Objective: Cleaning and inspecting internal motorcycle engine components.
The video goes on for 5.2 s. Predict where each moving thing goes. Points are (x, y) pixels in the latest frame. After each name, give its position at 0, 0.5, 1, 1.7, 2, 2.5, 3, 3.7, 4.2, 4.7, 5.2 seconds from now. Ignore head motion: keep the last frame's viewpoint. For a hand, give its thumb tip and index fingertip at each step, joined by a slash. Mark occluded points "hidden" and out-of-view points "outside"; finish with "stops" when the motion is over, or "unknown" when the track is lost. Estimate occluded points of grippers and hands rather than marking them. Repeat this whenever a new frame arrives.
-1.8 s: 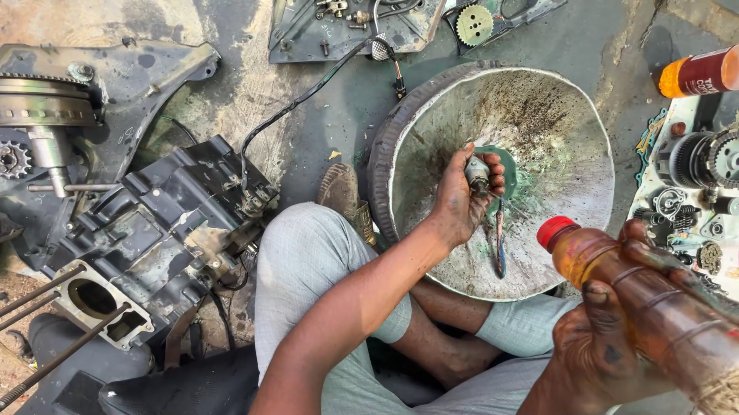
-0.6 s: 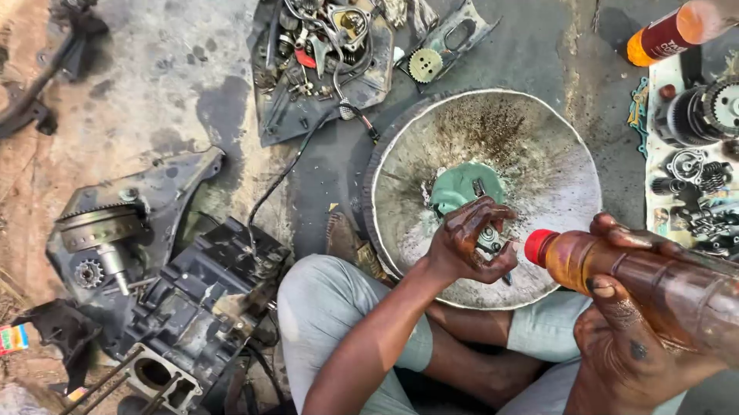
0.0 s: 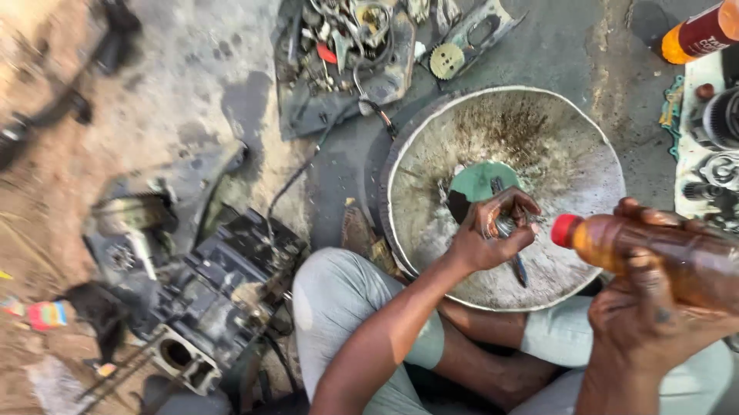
small red-capped bottle of amber liquid: (652, 254) (692, 267) (669, 249) (684, 253) (674, 248) (673, 244) (682, 241) (700, 239) (708, 250) (613, 235) (625, 231)
small silver engine part: (501, 226) (491, 222) (489, 218) (497, 223) (497, 229) (504, 210) (526, 239) (548, 249) (738, 174) (707, 206) (631, 184)
left hand: (535, 235)/(533, 217) (518, 222)/(507, 194) (503, 234)/(506, 215) (514, 229)/(505, 211) (511, 227)/(507, 211) (520, 212)/(516, 197) (534, 237)/(538, 220) (555, 243)/(572, 236) outside (733, 200)/(702, 186) (656, 194)/(613, 171)
right hand: (629, 256)/(682, 242) (736, 270)/(690, 240) (708, 250)/(660, 227) (710, 254)/(675, 230) (701, 248)/(670, 226) (701, 239)/(667, 220) (713, 245)/(679, 224) (736, 235)/(713, 218) outside/(698, 221) (633, 237)/(613, 210) (650, 231)/(614, 196)

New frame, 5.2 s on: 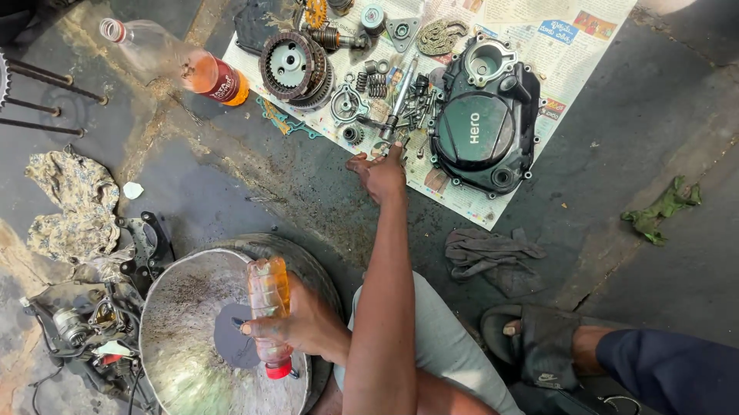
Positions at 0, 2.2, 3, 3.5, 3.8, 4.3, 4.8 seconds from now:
small red-capped bottle of amber liquid: (271, 315) hidden (339, 233) (355, 212) (365, 226) (250, 390) (250, 390)
dark grey rag: (492, 256) (492, 256) (492, 256) (492, 256) (492, 256) (492, 256) (529, 270)

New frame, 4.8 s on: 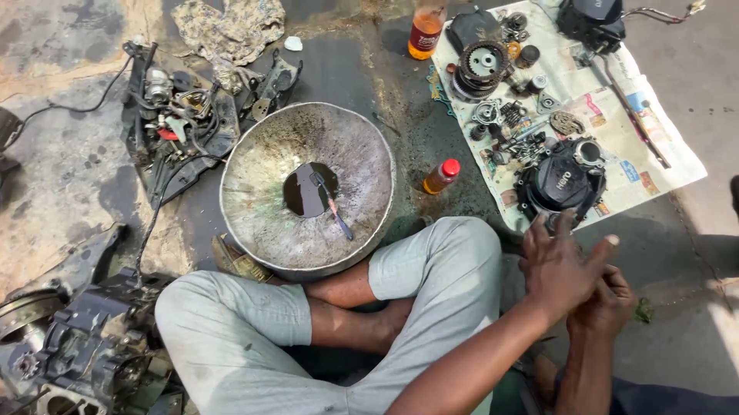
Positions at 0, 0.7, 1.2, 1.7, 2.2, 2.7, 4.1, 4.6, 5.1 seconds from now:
dark grey rag: (528, 282) (545, 291) (604, 258) (617, 260) (648, 299) (604, 297) hidden (565, 267) (565, 267)
left hand: (605, 241)/(572, 216) (636, 270)/(626, 249) (605, 200)/(591, 199) (603, 227)/(603, 243) (628, 264)/(614, 259) (623, 280)/(603, 266) (432, 350)/(423, 327) (409, 352)/(400, 328) (414, 361)/(401, 331)
right hand: (593, 261)/(583, 266) (670, 288)/(664, 266) (721, 320)/(655, 240) (699, 286)/(691, 249) outside/(699, 263) outside (561, 295)/(456, 245) (519, 285)/(405, 237) (542, 297)/(415, 252)

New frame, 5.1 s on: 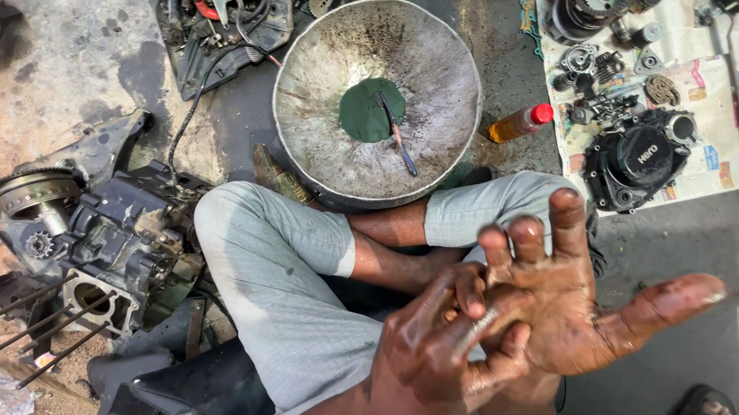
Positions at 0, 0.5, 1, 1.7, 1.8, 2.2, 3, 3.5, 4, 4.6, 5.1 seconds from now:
round metal basin: (376, 100) (376, 100) (376, 100) (376, 100) (376, 100) (380, 118) (373, 119) (370, 104) (364, 105) (364, 120) (363, 119)
flat toothed gear: (320, 6) (320, 6) (320, 6) (320, 6) (320, 6) (320, 6) (320, 6) hidden hidden (309, 53) (316, 35)
black metal bracket: outside outside outside outside outside outside outside outside outside (336, 2) (339, 3)
left hand: (523, 336)/(515, 303) (524, 319)/(505, 305) (524, 317)/(506, 300) (366, 202)/(360, 182) (357, 188)/(353, 170) (336, 138)/(334, 128) (283, 46)/(289, 40) (294, 23)/(322, 23) (303, 27)/(311, 25) (304, 32)/(305, 32) (310, 25)/(312, 22)
right hand: (691, 295)/(563, 220) (690, 303)/(572, 251) (673, 282)/(569, 243) (458, 105)/(464, 100) (477, 98)/(481, 98) (473, 101)/(482, 93) (474, 103)/(473, 108) (474, 94)/(469, 100) (458, 93)/(455, 99) (452, 100)/(451, 106) (448, 95)/(447, 101)

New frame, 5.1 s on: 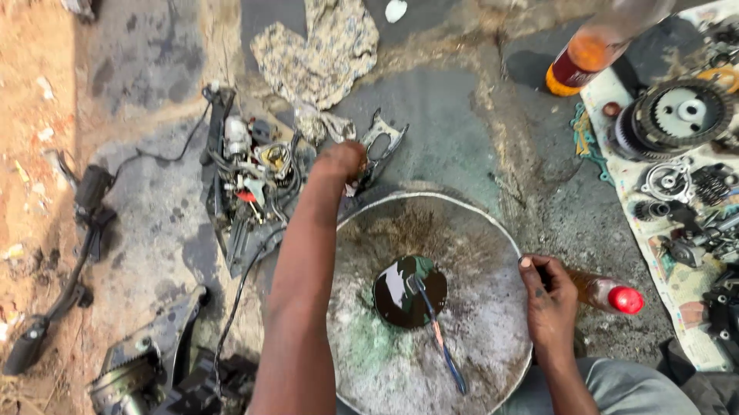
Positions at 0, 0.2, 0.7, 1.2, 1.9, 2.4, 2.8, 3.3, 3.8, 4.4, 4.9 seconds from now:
blue and pink toothbrush: (438, 332) (438, 332) (438, 332) (438, 332) (438, 332) (438, 332) (438, 332) (438, 332) (423, 294) (407, 311) (423, 298)
flat toothed gear: (359, 174) (360, 169) (371, 168) (381, 167) hidden hidden (371, 172) (349, 288) (346, 297) (378, 283) (403, 287)
black metal bracket: (379, 148) (363, 112) (373, 129) (366, 127) (363, 134) (376, 137) (373, 128) stops
left hand: (352, 158)/(355, 151) (363, 149)/(365, 140) (369, 160)/(371, 155) (368, 173)/(372, 143) (377, 166)/(366, 142) (381, 163)/(373, 144) (371, 183)/(373, 157) (353, 286)/(362, 250) (322, 269)/(343, 257) (352, 252)/(394, 236) (386, 245)/(418, 242)
right hand: (526, 258)/(525, 257) (520, 263)/(518, 260) (517, 263)/(516, 263) (514, 264)/(515, 262) (505, 267)/(510, 264) (506, 270)/(513, 267) (508, 268)/(515, 264) (469, 320)/(485, 293) (443, 322)/(441, 299) (421, 330)/(432, 341) (435, 327)/(441, 329)

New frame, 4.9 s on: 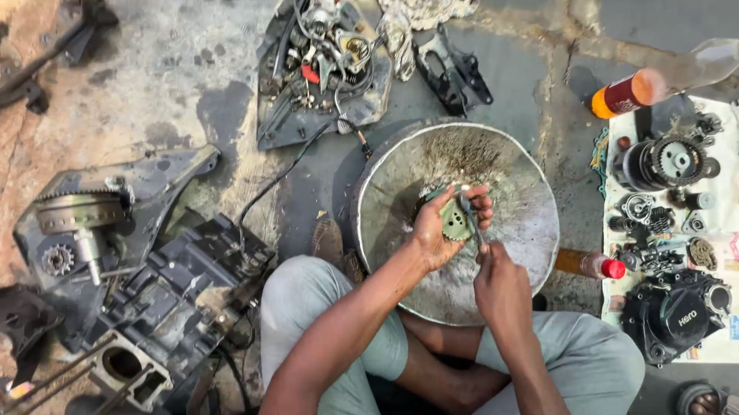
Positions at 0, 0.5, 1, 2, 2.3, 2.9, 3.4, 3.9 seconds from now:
blue and pink toothbrush: (477, 232) (446, 256) (485, 238) (491, 280) (480, 248) (492, 246) (466, 258) (486, 251)
flat toothed gear: (457, 219) (441, 202) (457, 217) (459, 211) (460, 209) (470, 209) (471, 219) (467, 222)
left hand: (445, 180)/(483, 185) (435, 172)/(474, 180) (441, 180)/(479, 187) (447, 189)/(460, 192) (473, 195)/(471, 192) (480, 192)/(490, 187) (469, 191)/(502, 208) (463, 188)/(493, 200)
right hand: (480, 257)/(478, 262) (465, 269)/(464, 270) (488, 265)/(485, 267) (493, 286)/(492, 297) (486, 258)/(494, 268) (496, 267)/(488, 279) (481, 279)/(477, 279) (488, 269)/(484, 280)

